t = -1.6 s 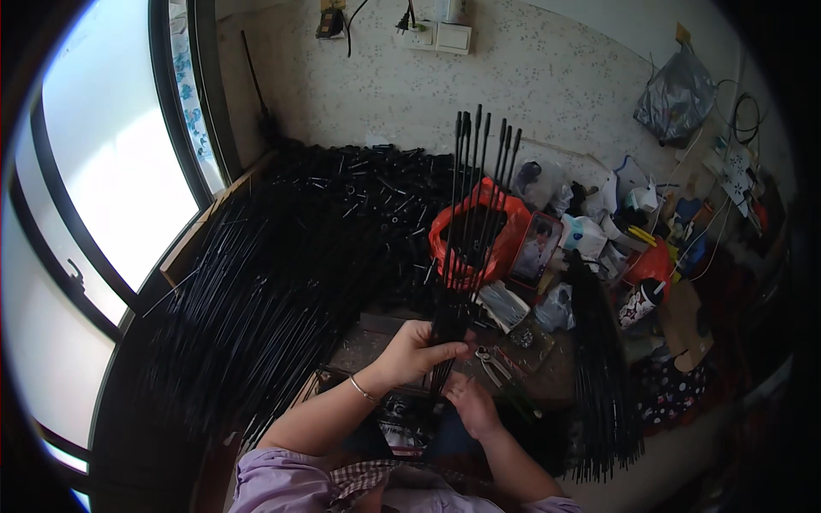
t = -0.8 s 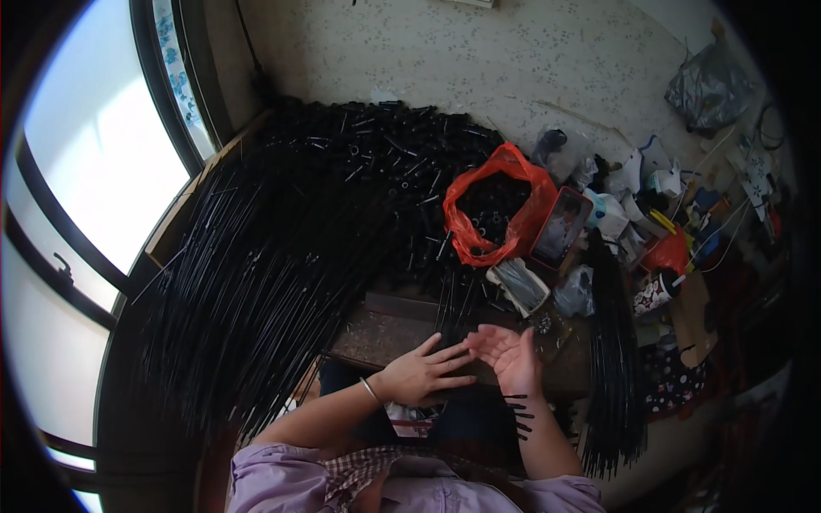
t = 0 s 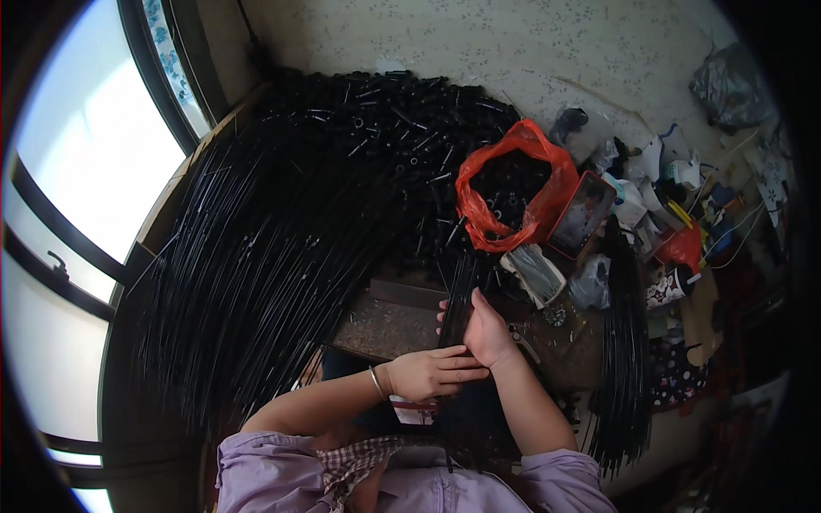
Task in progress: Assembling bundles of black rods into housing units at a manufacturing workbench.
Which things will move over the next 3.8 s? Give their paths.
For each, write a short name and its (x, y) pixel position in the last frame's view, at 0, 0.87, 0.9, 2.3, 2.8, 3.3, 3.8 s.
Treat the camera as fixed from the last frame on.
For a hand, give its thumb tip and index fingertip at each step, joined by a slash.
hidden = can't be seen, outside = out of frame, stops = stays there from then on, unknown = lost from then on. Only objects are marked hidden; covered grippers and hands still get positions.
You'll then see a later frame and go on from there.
bundle of black rods: (449, 372) (448, 365) (448, 365) (451, 368) (466, 367) (464, 351) (462, 375)
thin metal wire: hidden hidden hidden hidden hidden (510, 349) (511, 378)
left hand: (438, 402)/(458, 389) (446, 396)/(460, 385) (444, 397)/(458, 386) (462, 392)/(472, 375) (485, 400)/(500, 387) (494, 362)/(502, 348) (501, 391)/(510, 371)
right hand: (476, 291)/(457, 292) (450, 308)/(456, 317) (447, 309)/(455, 317) (467, 406)/(453, 376) (525, 276)/(528, 274) (538, 349)/(531, 340) (535, 387)/(528, 379)

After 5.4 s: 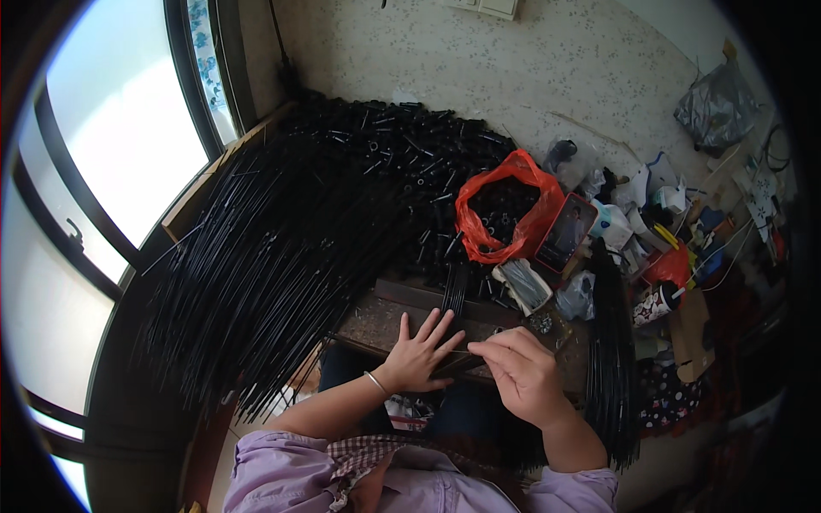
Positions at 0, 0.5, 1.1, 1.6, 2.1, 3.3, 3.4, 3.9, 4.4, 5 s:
bundle of black rods: (444, 362) (431, 371) (428, 371) (428, 370) (429, 370) (431, 368) (430, 367) (431, 375) stops
left hand: (448, 379)/(459, 332) (428, 402)/(446, 356) (424, 393)/(445, 357) (425, 396)/(444, 357) (420, 389)/(445, 357) (422, 396)/(445, 355) (424, 399)/(445, 355) (423, 408)/(445, 365) (416, 406)/(444, 366) (415, 408)/(445, 365)
right hand: (483, 370)/(472, 357) (529, 287)/(531, 286) (472, 306)/(470, 301) (476, 305)/(472, 302) (467, 302)/(468, 297) (512, 282)/(514, 277) (525, 288)/(528, 285) (483, 305)/(478, 300) (477, 307)/(472, 303) (475, 304)/(472, 299)

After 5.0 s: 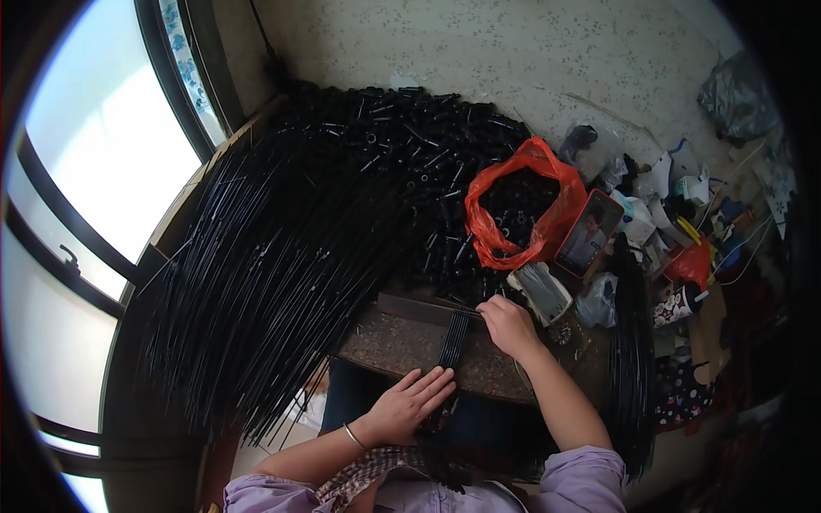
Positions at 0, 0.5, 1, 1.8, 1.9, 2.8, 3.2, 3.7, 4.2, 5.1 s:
bundle of black rods: (440, 392) (437, 410) (515, 482) (505, 404) (468, 403) (452, 424) (443, 439) (446, 442) (435, 449) (428, 459)
black plastic housing sleeve: hidden hidden hidden hidden hidden hidden (377, 229) (434, 268) (381, 345) (404, 384)
thin metal tie wire: (467, 312) hidden hidden hidden hidden (471, 376) (470, 390) (468, 393) (454, 391) (461, 394)
left hand: (423, 425)/(455, 382) (443, 440)/(456, 389) (462, 438)/(477, 423) (490, 450)/(500, 400) (497, 392)/(502, 348) (431, 264)/(427, 260) (403, 241)/(402, 230) (434, 282)/(425, 274) (420, 342)/(424, 345) (428, 405)/(430, 391)
right hand: (487, 314)/(484, 308) (453, 453)/(435, 431) outside/(640, 512) (513, 389)/(498, 376) (467, 394)/(453, 384) (467, 381)/(455, 378) (458, 391)/(446, 388) (470, 398)/(461, 394) (462, 398)/(455, 393) (450, 404)/(456, 395)

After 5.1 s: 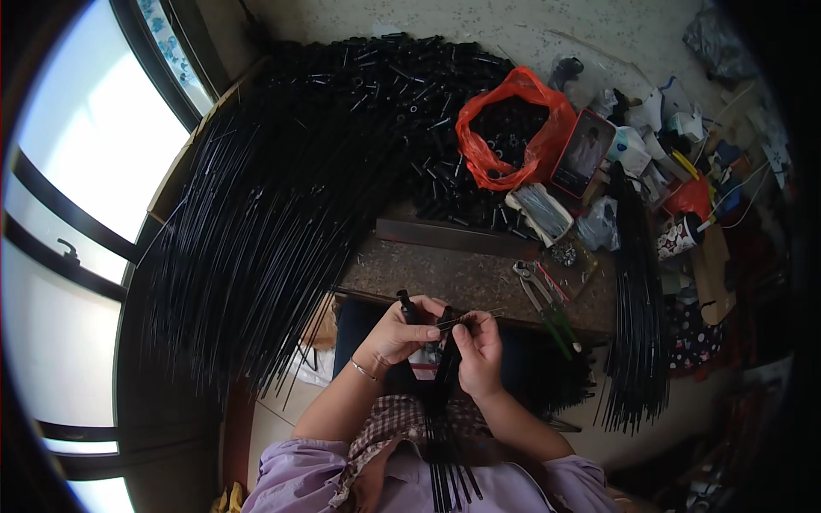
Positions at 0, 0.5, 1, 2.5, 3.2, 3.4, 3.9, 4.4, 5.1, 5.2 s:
bundle of black rods: (441, 391) (442, 390) (442, 391) (440, 394) (442, 399) (442, 395) (442, 403) (442, 402) (437, 408) (438, 410)
black plastic housing sleeve: (409, 309) (414, 301) (408, 310) (410, 316) (401, 275) (459, 295) (452, 301) (450, 302) (441, 317) (443, 320)
thin metal tie wire: (470, 317) (457, 317) (454, 319) (440, 324) (450, 331) (451, 328) (455, 320) hidden hidden hidden
left hand: (436, 329)/(437, 315) (432, 318)/(437, 301) (437, 328)/(439, 309) (432, 331)/(429, 319) (430, 294)/(451, 275) (483, 311)/(489, 282) (448, 309)/(455, 282) (450, 311)/(447, 295) (443, 332)/(439, 317) (446, 334)/(437, 317)
right hand: (460, 328)/(464, 319) (460, 325)/(464, 317) (454, 327)/(459, 317) (451, 330)/(432, 324) (451, 338)/(439, 331) (455, 334)/(446, 328) (452, 338)/(442, 333) (454, 332)/(445, 331) (450, 353)/(435, 337) (451, 353)/(436, 337)

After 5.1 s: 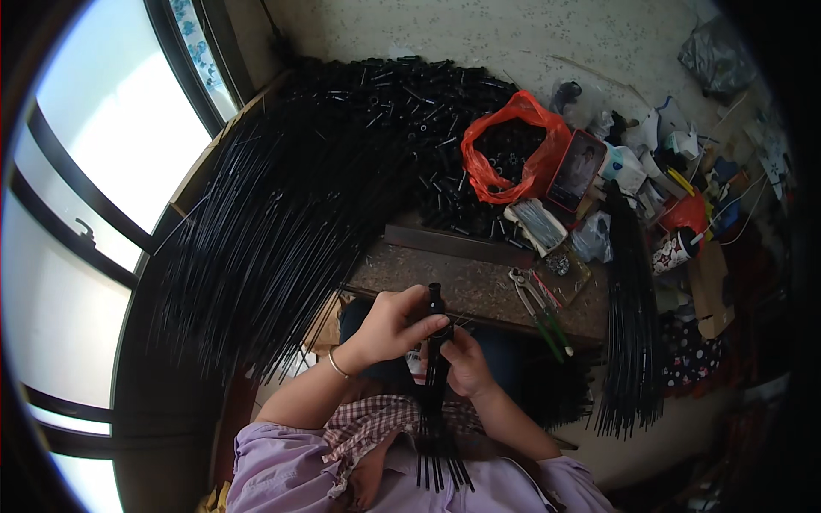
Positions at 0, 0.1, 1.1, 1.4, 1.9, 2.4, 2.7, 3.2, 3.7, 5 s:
bundle of black rods: (431, 398) (432, 399) (427, 392) (431, 393) (435, 405) (454, 358) (437, 354) (429, 355) (424, 350) (411, 303)
green-handled pincers: (539, 310) (539, 310) (539, 310) (539, 310) (539, 310) (539, 310) (539, 310) (539, 310) (539, 310) (507, 320)
black plastic housing sleeve: (437, 310) (439, 313) (460, 317) (463, 320) (446, 377) (485, 295) (454, 305) (439, 307) (432, 298) (415, 255)
thin metal tie wire: hidden hidden (441, 333) (442, 333) (453, 336) (464, 339) (471, 341) (456, 331) (443, 321) hidden
left hand: (439, 323)/(436, 310) (441, 325)/(434, 311) (449, 350)/(446, 326) (455, 349)/(446, 324) (432, 372)/(437, 361) (432, 341)/(442, 278) (456, 337)/(450, 309) (439, 351)/(446, 313) (443, 335)/(446, 318) (454, 337)/(437, 213)
right hand: (446, 346)/(432, 332) (446, 347)/(433, 333) (458, 346)/(447, 326) (459, 345)/(450, 328) (447, 375)/(433, 361) (471, 328)/(466, 322) (448, 336)/(455, 322) (432, 348)/(442, 331) (435, 331)/(450, 317) (515, 379)/(519, 364)

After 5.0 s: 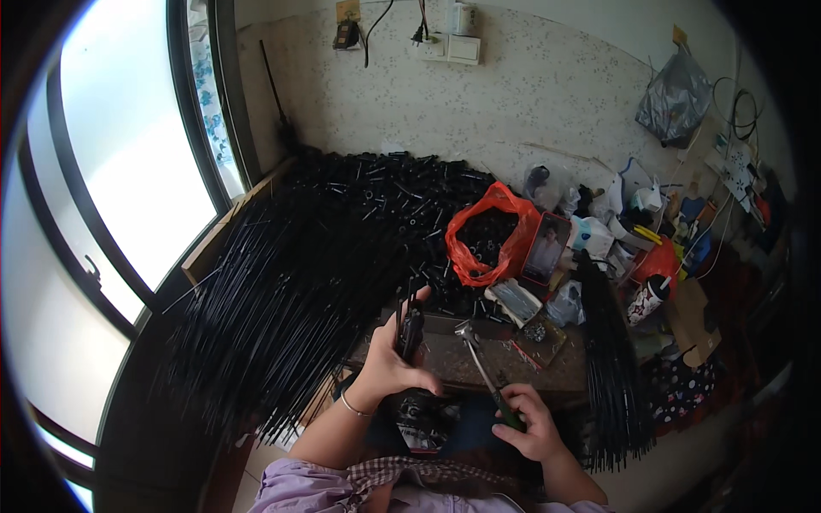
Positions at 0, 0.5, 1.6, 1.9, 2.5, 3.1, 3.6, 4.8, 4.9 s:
bundle of black rods: (410, 366) (409, 375) (417, 359) (413, 361) (412, 367) (380, 358) (392, 366) (394, 361) (405, 365)
green-handled pincers: (490, 380) (469, 410) (467, 410) (463, 409) (464, 395) (485, 367) (478, 367) (457, 396) (451, 418)
black plastic housing sleeve: (413, 328) (417, 338) (439, 320) (427, 329) (410, 326) (377, 330) (396, 337) (399, 332) (412, 336)
left hand: (447, 390)/(428, 296) (446, 398)/(438, 313) (455, 399)/(452, 338) (455, 389)/(447, 334) (461, 370)/(445, 340) (412, 361)/(406, 340) (407, 371)/(409, 350) (429, 347)/(426, 340) (434, 349)/(433, 341)
right hand: (501, 425)/(503, 412) (500, 437)/(493, 436) (465, 445)/(457, 423) (463, 443)/(454, 430) (450, 429)/(447, 421) (496, 423)/(492, 403) (522, 389)/(520, 382) (465, 441)/(460, 411) (464, 450)/(455, 423)

